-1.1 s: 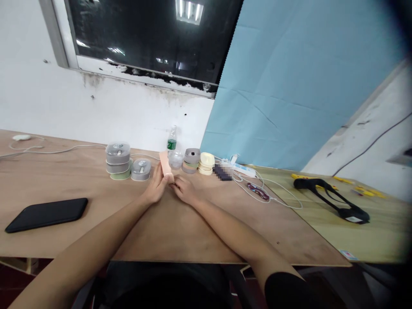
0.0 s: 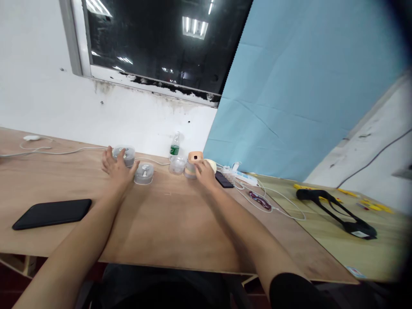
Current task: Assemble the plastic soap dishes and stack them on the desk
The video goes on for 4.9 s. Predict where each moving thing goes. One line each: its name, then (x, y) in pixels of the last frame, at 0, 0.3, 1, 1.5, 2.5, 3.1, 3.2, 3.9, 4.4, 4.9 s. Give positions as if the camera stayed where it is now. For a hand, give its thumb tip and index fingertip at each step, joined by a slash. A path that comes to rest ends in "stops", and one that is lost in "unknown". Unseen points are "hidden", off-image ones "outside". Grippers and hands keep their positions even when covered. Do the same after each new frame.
grey soap dish base: (126, 159) (125, 160) (175, 190) (176, 194) (170, 189) (174, 180) (175, 181) (182, 155) (194, 156) (195, 154)
clear soap dish lid: (124, 152) (125, 153) (176, 185) (177, 188) hidden (178, 161) stops
cream soap dish drain insert: hidden hidden hidden hidden hidden (173, 198) (173, 198) (176, 194) (176, 194) (174, 180)
left hand: (139, 162)/(125, 150) (134, 162)/(120, 152) (175, 196)/(175, 178) (172, 204)/(173, 176) (168, 201)/(169, 186) (171, 187)/(169, 179) (171, 187)/(171, 180) (179, 192)/(177, 178) (178, 208)/(175, 186) (177, 189)/(172, 175)
right hand: (196, 169)/(193, 165) (190, 188)/(186, 188) (188, 188)/(188, 178) (186, 188)/(187, 180) unknown

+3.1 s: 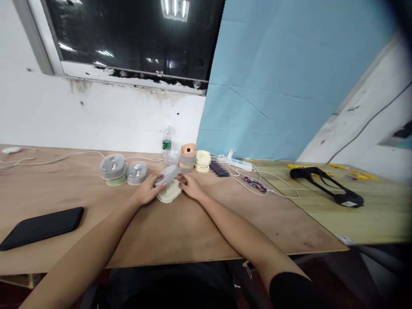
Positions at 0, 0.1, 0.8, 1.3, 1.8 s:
grey soap dish base: (167, 176) (169, 176) (172, 149) (186, 149) (186, 146)
cream soap dish drain insert: (169, 193) (169, 193) (171, 190) (171, 190) (167, 176)
left hand: (165, 184)/(163, 175) (165, 184)/(164, 176) (173, 188)/(170, 173) (175, 202)/(170, 182) (171, 185)/(165, 171)
right hand: (180, 182)/(178, 174) (177, 185)/(176, 177) (176, 167)/(172, 165) (186, 152)/(185, 151) (182, 175)/(176, 164)

